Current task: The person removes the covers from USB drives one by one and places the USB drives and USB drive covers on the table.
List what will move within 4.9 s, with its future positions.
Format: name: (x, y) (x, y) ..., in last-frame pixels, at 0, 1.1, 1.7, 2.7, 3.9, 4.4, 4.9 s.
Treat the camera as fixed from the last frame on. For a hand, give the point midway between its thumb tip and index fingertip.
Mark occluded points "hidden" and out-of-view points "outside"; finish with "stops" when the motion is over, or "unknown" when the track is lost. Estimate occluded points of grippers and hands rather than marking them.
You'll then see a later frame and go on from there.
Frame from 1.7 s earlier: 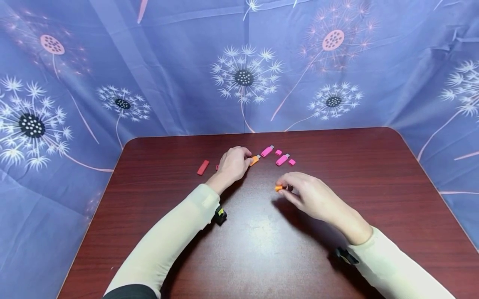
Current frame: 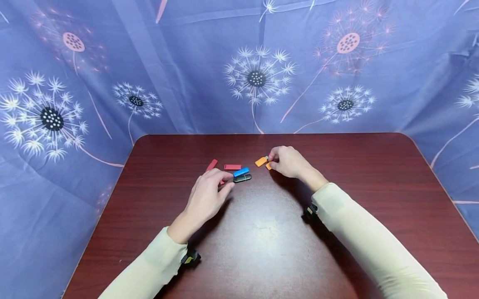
red USB drive: hidden (217, 183) (217, 183) (218, 182) (221, 188) (232, 191) (252, 200)
red USB cap: hidden (222, 180) (222, 180) (223, 180) (228, 187) (240, 190) (260, 200)
left hand: (236, 182) (221, 183) (217, 180) (219, 182) (224, 189) (236, 193) (256, 203)
right hand: (273, 164) (274, 161) (279, 167) (293, 187) (289, 194) (282, 196) (270, 202)

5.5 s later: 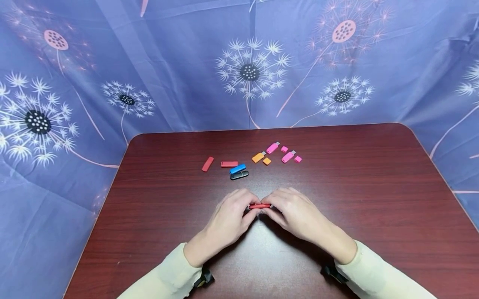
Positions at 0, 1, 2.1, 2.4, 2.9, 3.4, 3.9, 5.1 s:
red USB drive: (257, 206) (258, 209) (255, 209) (255, 209) (256, 208) (253, 205) (252, 197) (265, 168)
red USB cap: (267, 205) (267, 209) (266, 208) (266, 208) (268, 207) (271, 205) (276, 202) (285, 193)
left hand: (263, 209) (263, 212) (262, 211) (262, 211) (262, 210) (259, 206) (257, 198) (267, 169)
right hand: (264, 209) (261, 213) (264, 212) (264, 212) (265, 212) (269, 209) (275, 207) (287, 196)

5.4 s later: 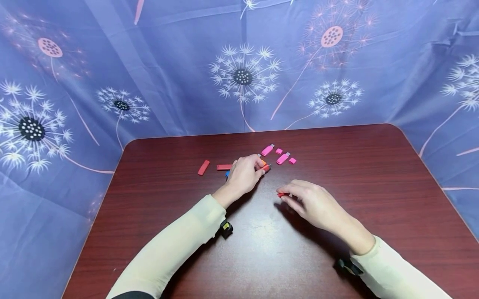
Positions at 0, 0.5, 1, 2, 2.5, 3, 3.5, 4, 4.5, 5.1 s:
red USB cap: (281, 194) (283, 190) (285, 174) (278, 172) stops
left hand: (267, 169) (270, 168) (271, 168) (248, 178) (233, 182) (232, 182) (230, 179) (230, 178) (237, 177) (239, 179)
right hand: (283, 197) (285, 191) (287, 177) (280, 171) (282, 170) (283, 170) (284, 170) (287, 175) (289, 184) (290, 189)

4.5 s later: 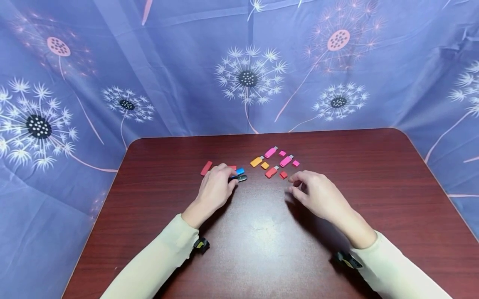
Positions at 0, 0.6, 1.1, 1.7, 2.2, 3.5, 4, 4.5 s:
black USB drive: (239, 179) (240, 180) (239, 181) (239, 184) (241, 186) (251, 205) (247, 207) (243, 208)
black USB cap: (244, 178) (245, 179) (244, 180) (245, 183) (248, 184) (262, 204) (260, 207) (257, 209)
left hand: (240, 178) (242, 180) (242, 182) (242, 186) (245, 187) (259, 206) (258, 209) (256, 211)
right hand: (292, 187) (293, 191) (292, 192) (289, 193) (286, 192) (261, 205) (259, 210) (257, 212)

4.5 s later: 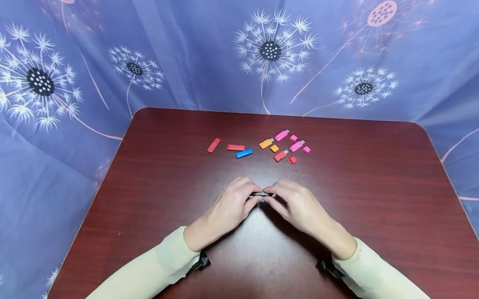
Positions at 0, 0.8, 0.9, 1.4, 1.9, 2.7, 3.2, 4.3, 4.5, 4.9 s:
black USB drive: (257, 194) (260, 194) (261, 194) (262, 193) (264, 193) (264, 195) (262, 190) (280, 176) (284, 174) (294, 171)
black USB cap: (268, 194) (269, 194) (269, 195) (271, 195) (274, 194) (278, 195) (283, 193) (307, 181) (312, 179) (314, 178)
left hand: (265, 196) (268, 197) (268, 197) (269, 197) (272, 196) (273, 198) (269, 193) (283, 176) (289, 174) (295, 172)
right hand: (267, 197) (269, 198) (269, 198) (271, 197) (273, 197) (275, 198) (283, 197) (306, 184) (311, 181) (314, 181)

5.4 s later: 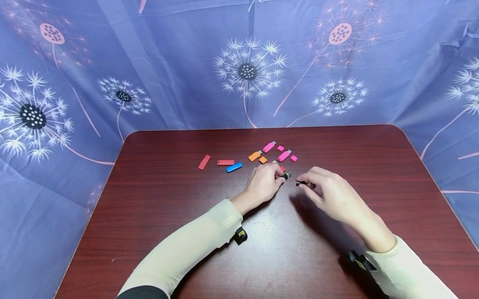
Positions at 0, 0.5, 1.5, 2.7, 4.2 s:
left hand: (286, 177) (287, 177) (277, 177) (234, 178) (230, 175)

